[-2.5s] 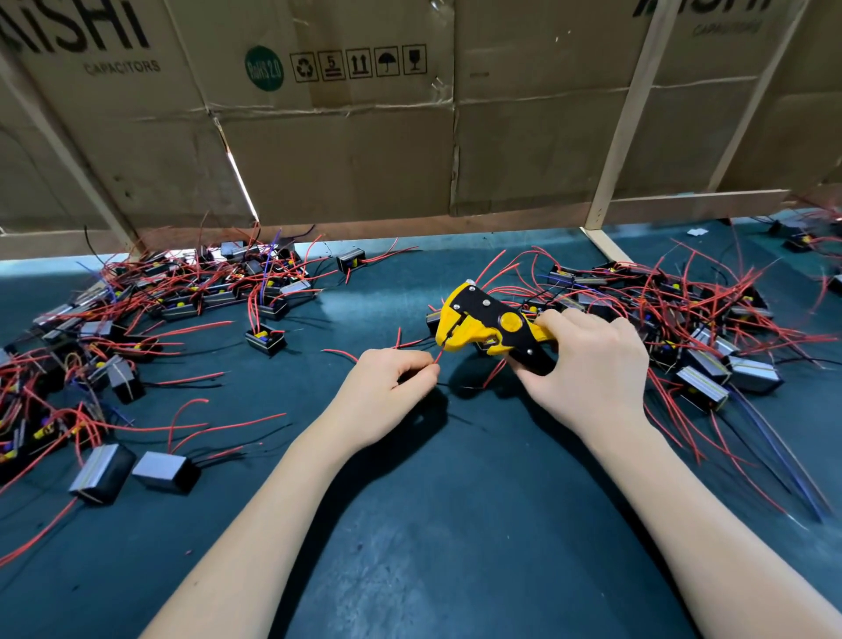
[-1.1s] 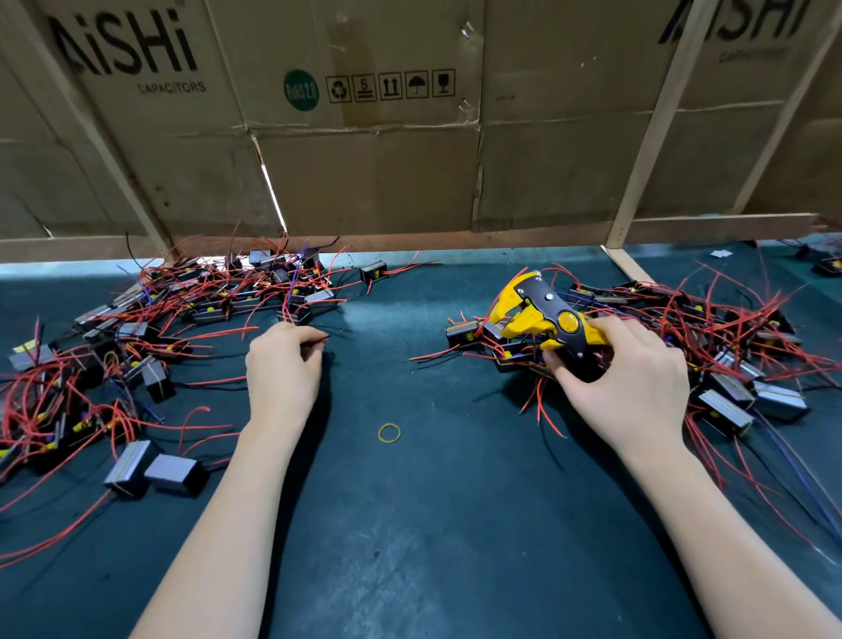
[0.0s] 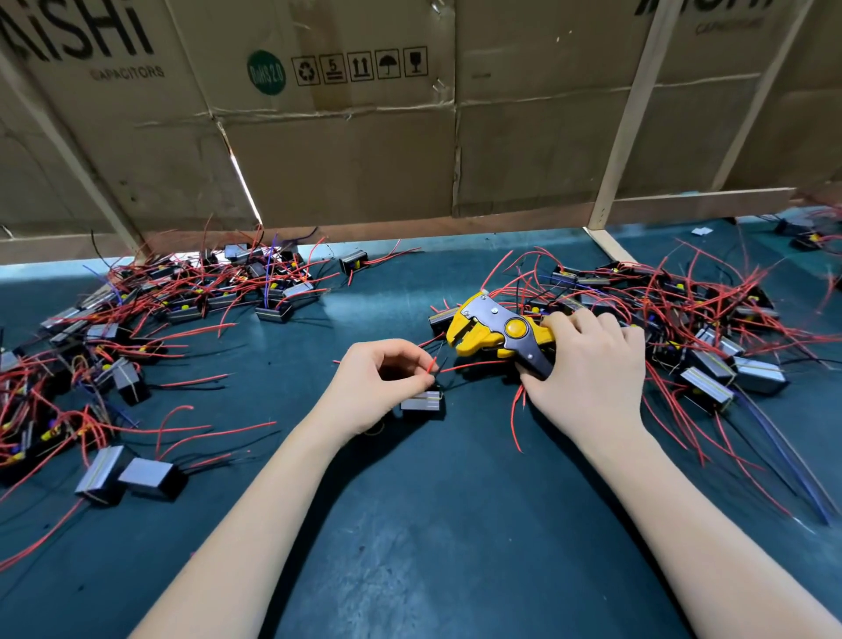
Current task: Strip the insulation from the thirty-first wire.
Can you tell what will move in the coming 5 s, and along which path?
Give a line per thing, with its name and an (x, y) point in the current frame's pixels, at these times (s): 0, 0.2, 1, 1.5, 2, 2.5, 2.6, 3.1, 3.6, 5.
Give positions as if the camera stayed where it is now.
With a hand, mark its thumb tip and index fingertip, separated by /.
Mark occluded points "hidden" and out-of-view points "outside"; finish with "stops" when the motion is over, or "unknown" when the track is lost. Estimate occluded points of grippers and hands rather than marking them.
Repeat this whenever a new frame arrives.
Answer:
yellow and black wire stripper: (500, 329) (502, 331) (490, 344) (489, 342) (478, 332) (465, 322) (466, 317) (523, 288) (496, 312) (493, 317)
small black and silver module with wire leads: (421, 403) (421, 405) (421, 406) (421, 406) (402, 409) (401, 423) (399, 425) (400, 431) (413, 412) (412, 400)
left hand: (429, 382)/(431, 375) (428, 383)/(433, 378) (426, 384)/(431, 378) (426, 377)/(433, 370) (426, 357)/(432, 364) (413, 324)/(425, 344) (411, 319)/(424, 338) (430, 415)/(433, 384) (419, 395)/(426, 401) (414, 364)/(380, 378)
right hand: (529, 368)/(558, 335) (533, 369)/(562, 336) (517, 376)/(543, 364) (520, 372)/(545, 345) (510, 379)/(519, 328) (493, 375)/(514, 312) (504, 376)/(526, 297) (529, 327)/(575, 305) (519, 338)/(573, 314) (512, 343)/(565, 319)

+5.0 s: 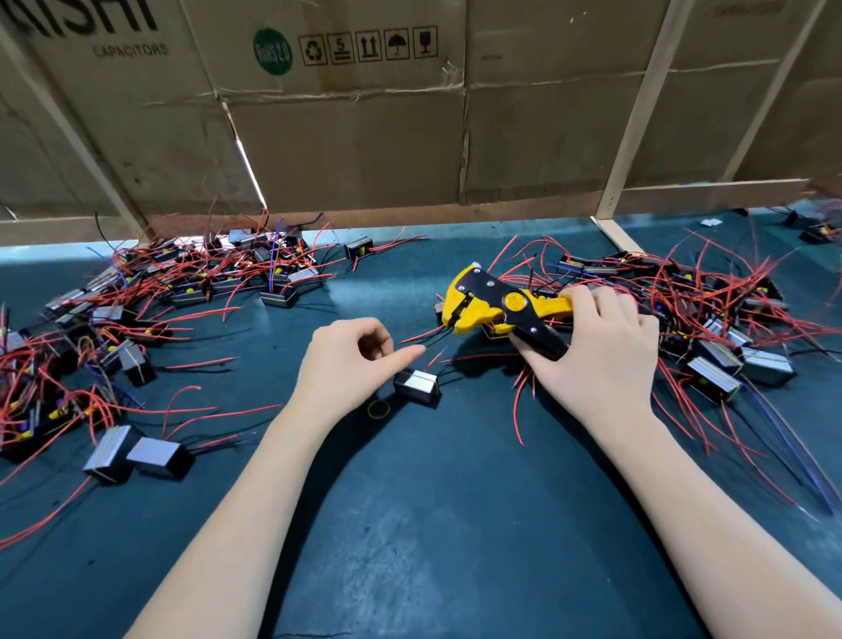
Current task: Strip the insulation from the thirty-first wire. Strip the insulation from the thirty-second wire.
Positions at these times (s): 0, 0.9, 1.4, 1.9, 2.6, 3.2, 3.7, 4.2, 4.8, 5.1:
yellow and black wire stripper: (500, 304) (506, 307) (508, 305) (508, 306) (488, 323) (485, 323) (485, 322) (520, 292) (510, 305) (512, 304)
small black and silver module with wire leads: (417, 386) (409, 387) (395, 380) (403, 376) (424, 384) (422, 385) (423, 385) (457, 329) (445, 342) (445, 342)
small black and silver module with red leads: (135, 364) (135, 364) (135, 364) (135, 364) (135, 364) (135, 364) (135, 364) (135, 364) (271, 334) (348, 318)
left hand: (419, 350)/(385, 364) (418, 361)/(429, 358) (387, 330)/(393, 332) (409, 381)/(413, 372) (434, 363)/(428, 375) (430, 361)/(428, 376) (429, 364)/(426, 378) (452, 384)/(459, 300) (209, 354)/(190, 335) (355, 306)/(355, 285)
right hand: (518, 330)/(573, 307) (519, 336)/(566, 307) (523, 333)/(569, 303) (525, 335)/(568, 302) (514, 350)/(554, 317) (513, 350)/(553, 318) (516, 351)/(556, 345) (532, 321)/(583, 295) (529, 331)/(571, 299) (530, 333)/(569, 299)

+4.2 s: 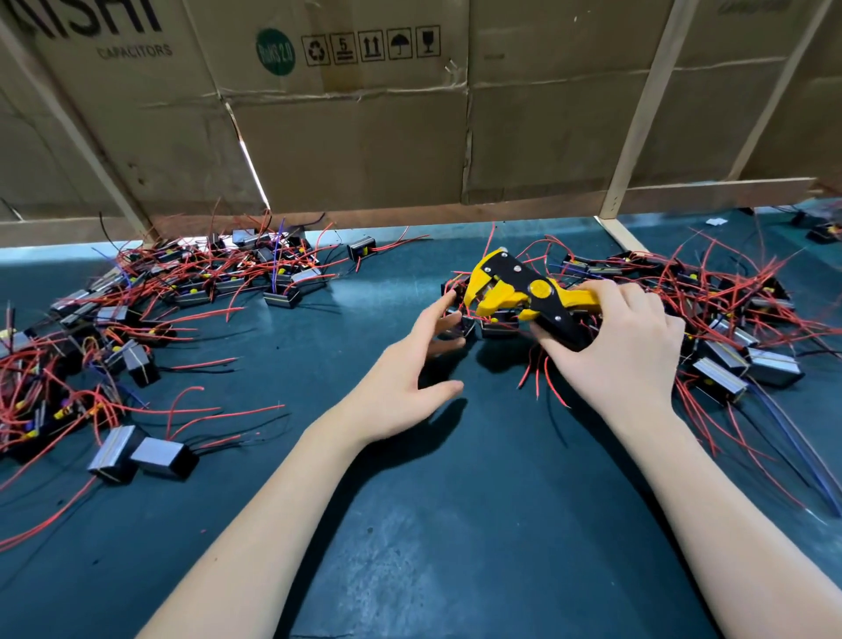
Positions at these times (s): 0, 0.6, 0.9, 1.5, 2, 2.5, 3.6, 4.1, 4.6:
yellow and black wire stripper: (524, 292) (514, 305) (515, 304) (510, 308) (515, 306) (517, 306) (516, 298) (520, 293) (523, 289)
small black and silver module with wire leads: (460, 329) (450, 343) stops
small black and silver module with red leads: (139, 362) (275, 334) (351, 318) (394, 378) (436, 385) (448, 395) (426, 420) (441, 431) (440, 433)
left hand: (455, 384)/(463, 301) (213, 354)/(194, 335) (358, 307)/(358, 285) (408, 345)/(405, 357) (438, 347)/(440, 347) (436, 348)/(434, 357) (435, 339)/(448, 349) (437, 342)/(436, 340) (443, 344)/(448, 338)
right hand: (536, 322)/(587, 295) (533, 331)/(575, 299) (533, 333)/(573, 299) (531, 336)/(569, 302) (537, 336)/(571, 301) (541, 336)/(574, 302) (533, 329)/(581, 289) (534, 321)/(589, 282) (540, 321)/(595, 279)

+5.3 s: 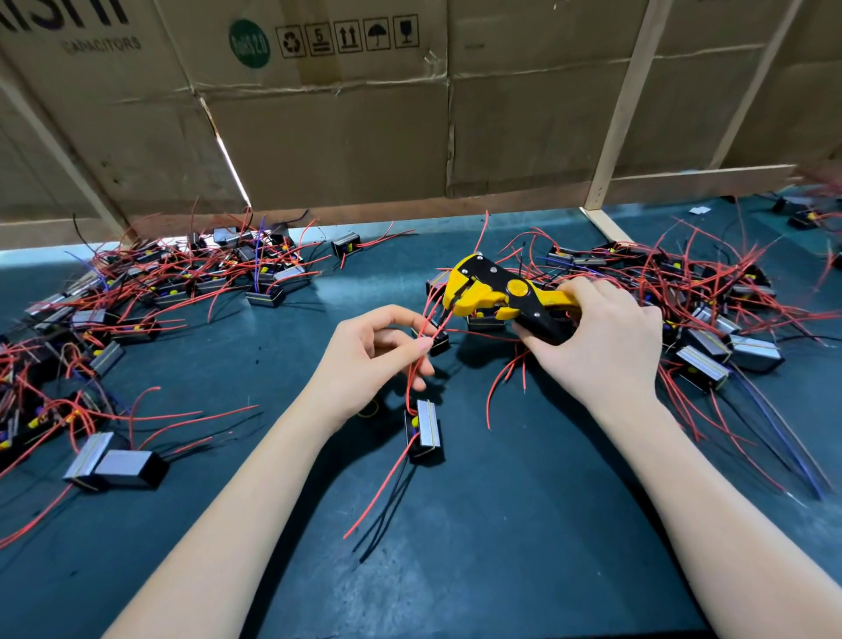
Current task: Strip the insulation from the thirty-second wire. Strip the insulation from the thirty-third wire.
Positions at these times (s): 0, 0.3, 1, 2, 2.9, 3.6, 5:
yellow and black wire stripper: (501, 294) (500, 297) (493, 296) (488, 301) (496, 289) (470, 314) (487, 298)
small black and silver module with red leads: (422, 430) (421, 431) (418, 434) (416, 445) (434, 418) (449, 353) hidden
small black module with red and purple leads: (264, 296) (264, 296) (264, 296) (264, 296) (264, 296) (276, 317) (384, 407)
left hand: (425, 342)/(428, 338) (425, 342)/(427, 337) (419, 336)/(422, 340) (419, 342)/(427, 355) (271, 312)/(250, 267) (277, 322)/(278, 303) (415, 341)/(413, 354)
right hand: (516, 318)/(556, 300) (514, 321)/(552, 309) (511, 323)/(558, 296) (511, 326)/(554, 319) (508, 323)/(541, 288) (494, 345)/(527, 309) (504, 320)/(546, 296)

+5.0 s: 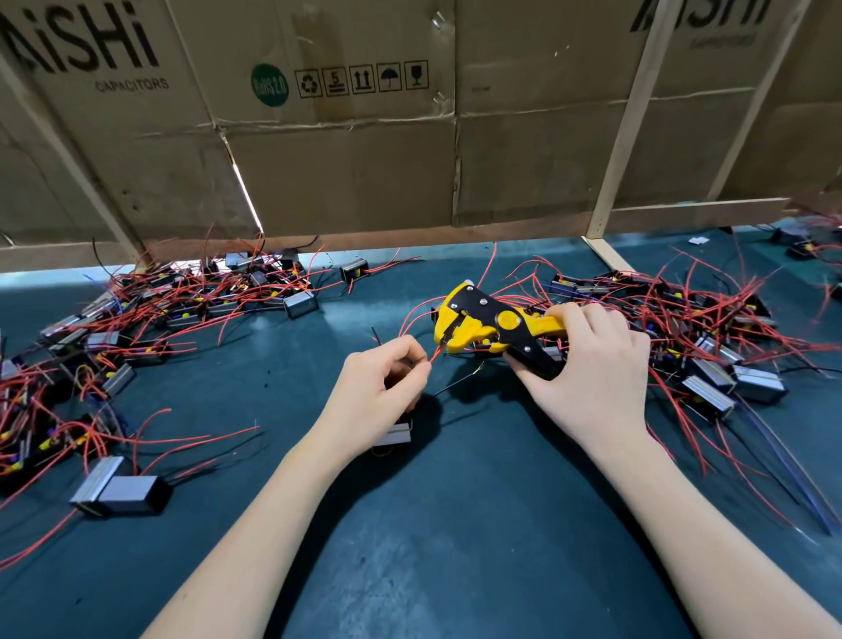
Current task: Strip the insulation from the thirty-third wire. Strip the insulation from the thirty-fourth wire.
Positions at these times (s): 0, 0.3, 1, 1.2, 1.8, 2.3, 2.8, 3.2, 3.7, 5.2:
yellow and black wire stripper: (493, 325) (493, 328) (516, 318) (506, 329) (495, 338) (516, 312) (522, 305) (513, 318) (507, 324) (516, 318)
small black module with red and purple leads: (392, 433) (393, 434) (389, 434) (389, 426) (390, 427) (391, 424) (502, 365) stops
small black module with red and blue leads: (300, 303) (300, 303) (300, 303) (300, 303) (300, 303) (300, 303) (300, 303) (300, 303) (313, 319) (433, 394)
left hand: (423, 368)/(421, 381) (424, 369)/(422, 383) (444, 382)/(434, 405) (435, 367)/(425, 391) (432, 372)/(416, 395) (426, 371)/(415, 389) (390, 340)/(384, 292) (274, 351)/(259, 320) (316, 319)/(301, 319) (414, 403)/(398, 386)
right hand: (510, 348)/(551, 325) (513, 350)/(555, 338) (530, 347)/(577, 322) (522, 355)/(567, 329) (507, 362)/(546, 349) (526, 342)/(570, 316) (533, 339)/(578, 310) (527, 350)/(565, 319) (526, 359)/(561, 324) (529, 353)/(564, 320)

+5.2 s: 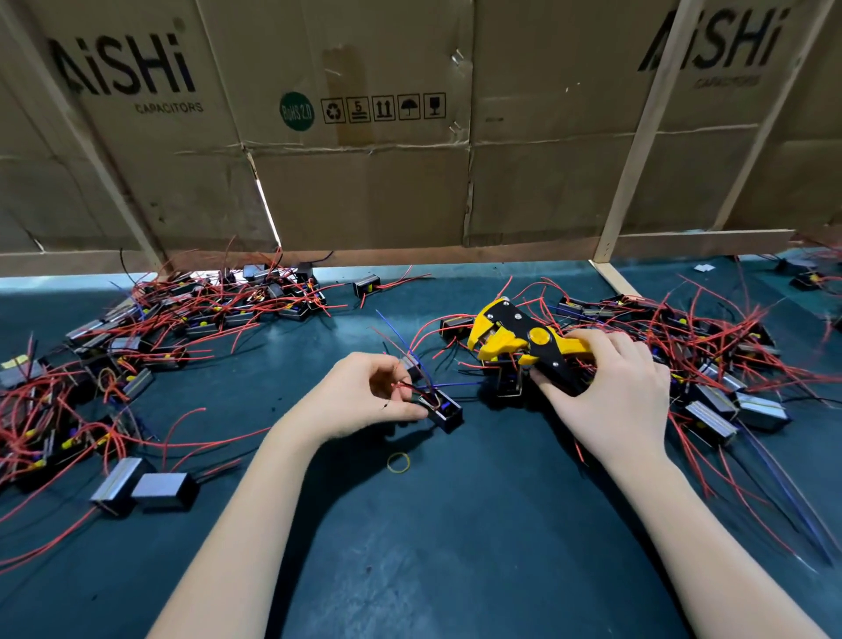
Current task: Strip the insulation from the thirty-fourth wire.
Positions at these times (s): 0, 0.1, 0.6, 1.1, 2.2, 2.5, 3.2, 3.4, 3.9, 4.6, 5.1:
yellow and black wire stripper: (524, 339) (523, 341) (519, 341) (517, 341) (502, 348) (536, 316) (530, 325) (518, 336) (507, 345) (497, 351) (495, 356)
small black module with red and blue leads: (442, 410) (443, 409) (455, 427) (438, 444) (415, 449) (413, 449) (418, 431) (422, 429) (416, 432) stops
left hand: (422, 418)/(408, 401) (414, 418)/(413, 406) (449, 382)/(456, 392) (446, 360)/(465, 377) (465, 377)/(452, 389) (447, 363)/(440, 370) (450, 365)/(468, 381) (455, 370)/(470, 387) (451, 372)/(450, 402) (444, 373)/(443, 404) (442, 376)/(433, 406)
right hand: (536, 374)/(570, 342) (536, 374)/(570, 341) (533, 374)/(567, 344) (533, 375)/(567, 342) (523, 381)/(559, 328) (535, 348)/(582, 331) (529, 359)/(569, 335) (526, 367)/(571, 354) (523, 374)/(566, 356) (515, 377)/(555, 360) (510, 386)/(549, 375)

